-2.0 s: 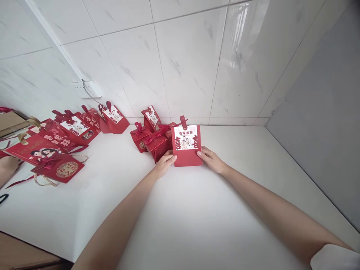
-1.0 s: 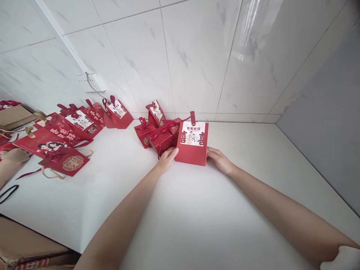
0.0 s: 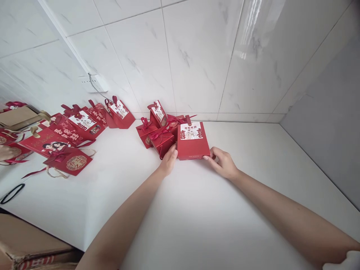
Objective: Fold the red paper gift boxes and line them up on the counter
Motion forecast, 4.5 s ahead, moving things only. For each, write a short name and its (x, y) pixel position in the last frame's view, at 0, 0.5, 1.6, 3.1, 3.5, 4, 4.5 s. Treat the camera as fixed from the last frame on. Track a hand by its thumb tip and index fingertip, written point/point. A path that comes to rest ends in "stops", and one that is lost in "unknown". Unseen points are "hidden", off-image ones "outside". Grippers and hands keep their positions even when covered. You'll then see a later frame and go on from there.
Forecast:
left hand: (179, 150)/(184, 145) (186, 159)/(178, 161) (187, 155)/(175, 138) (189, 158)/(180, 140) (193, 160)/(181, 139) (190, 158)/(179, 140) (188, 156)/(181, 141)
right hand: (206, 157)/(213, 160) (207, 154)/(213, 161) (203, 158)/(205, 156) (205, 166)/(207, 170) (206, 170)/(210, 172) (205, 166)/(209, 170) (203, 164)/(209, 170)

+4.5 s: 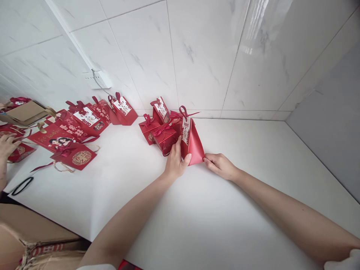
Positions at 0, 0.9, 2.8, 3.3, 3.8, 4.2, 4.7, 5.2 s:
red gift box with clear window: hidden (196, 141) (197, 143) (198, 144) (199, 144) (198, 144) (192, 148) (192, 153)
red floral triangular gift box: hidden (75, 177) hidden (134, 142) stops
red floral triangular gift box: hidden (20, 195) (20, 195) (20, 195) (70, 173) (113, 141) stops
left hand: (190, 153)/(183, 138) (188, 154)/(189, 147) unknown
right hand: (205, 160)/(211, 166) (205, 149)/(206, 147) (204, 156)/(208, 162) (205, 158)/(209, 163) (205, 158)/(210, 163) (204, 157)/(207, 162) (208, 154)/(201, 155) (205, 158)/(195, 159)

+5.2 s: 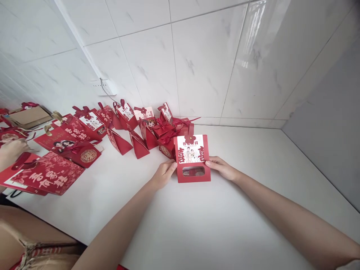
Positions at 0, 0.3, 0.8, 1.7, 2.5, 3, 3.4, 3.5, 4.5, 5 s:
left hand: (176, 163)/(180, 173) (179, 163)/(187, 164) (177, 164)/(184, 158) (174, 150)/(180, 137) (180, 161)/(183, 144) (185, 144)/(180, 145) (192, 150)/(185, 153) (192, 150)/(186, 153) (188, 147)/(181, 149) (186, 145)/(182, 141)
right hand: (206, 162)/(196, 164) (206, 158)/(196, 161) (203, 161)/(199, 163) (197, 149)/(194, 141) (192, 147)/(188, 146) (195, 133)/(189, 128) (191, 137)/(177, 136) (191, 136)/(179, 135) (191, 130)/(191, 136) (191, 138)/(191, 141)

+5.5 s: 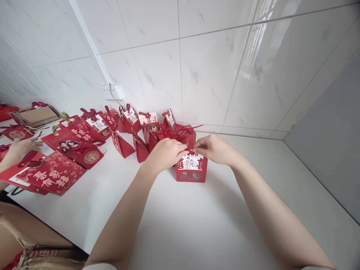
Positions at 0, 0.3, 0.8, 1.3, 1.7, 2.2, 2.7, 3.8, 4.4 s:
left hand: (188, 152)/(185, 153) (185, 153)/(184, 152) (184, 150)/(187, 155) (192, 151)/(187, 154) (193, 152)/(189, 153) (193, 150)/(192, 150) (195, 150)/(192, 153) (180, 145)/(186, 143) (178, 146)/(185, 141)
right hand: (196, 150)/(197, 155) (198, 150)/(198, 153) (200, 149)/(195, 152) (200, 147)/(196, 152) (191, 146)/(196, 150) (191, 144)/(191, 146) (191, 137)/(192, 144) (213, 144)/(204, 146) (210, 144)/(202, 145)

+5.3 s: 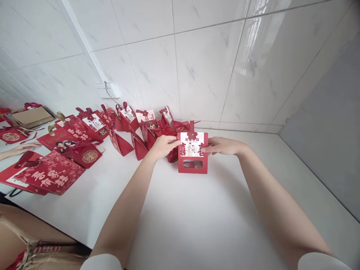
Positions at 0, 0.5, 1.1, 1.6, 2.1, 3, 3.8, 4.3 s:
red gift box with clear window: (192, 152) (197, 131) (186, 130) (188, 128) (188, 130) (191, 126) (183, 119) (184, 133)
left hand: (182, 142)/(183, 144) (180, 129)/(190, 135) (172, 124)/(186, 132) (173, 123)/(187, 136) (174, 126)/(187, 138) (174, 132)/(184, 135) (171, 124)/(179, 121) (169, 131)/(170, 125)
right hand: (202, 151)/(198, 150) (210, 121)/(204, 130) (193, 144)/(198, 108) (190, 142)/(197, 114) (189, 137)/(198, 121) (196, 128)/(190, 121) (199, 136)/(202, 138) (188, 146)/(179, 132)

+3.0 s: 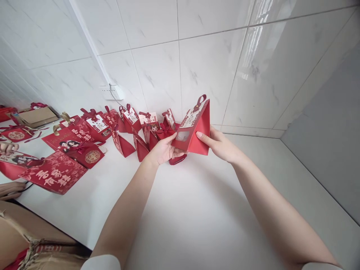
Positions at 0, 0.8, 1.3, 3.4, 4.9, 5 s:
red gift box with clear window: (194, 129) (186, 122) (187, 135) hidden hidden hidden
red floral triangular gift box: (141, 148) (141, 148) (141, 148) (141, 148) (125, 141) (121, 136)
left hand: (177, 134)/(186, 137) (175, 127)/(182, 123) (172, 133)/(173, 127) outside (118, 150)/(119, 149) (113, 149)/(115, 146)
right hand: (200, 131)/(193, 124) (202, 139)/(205, 141) (191, 148)/(182, 134) (188, 177)/(185, 173) (201, 157)/(197, 153) (202, 153)/(197, 151)

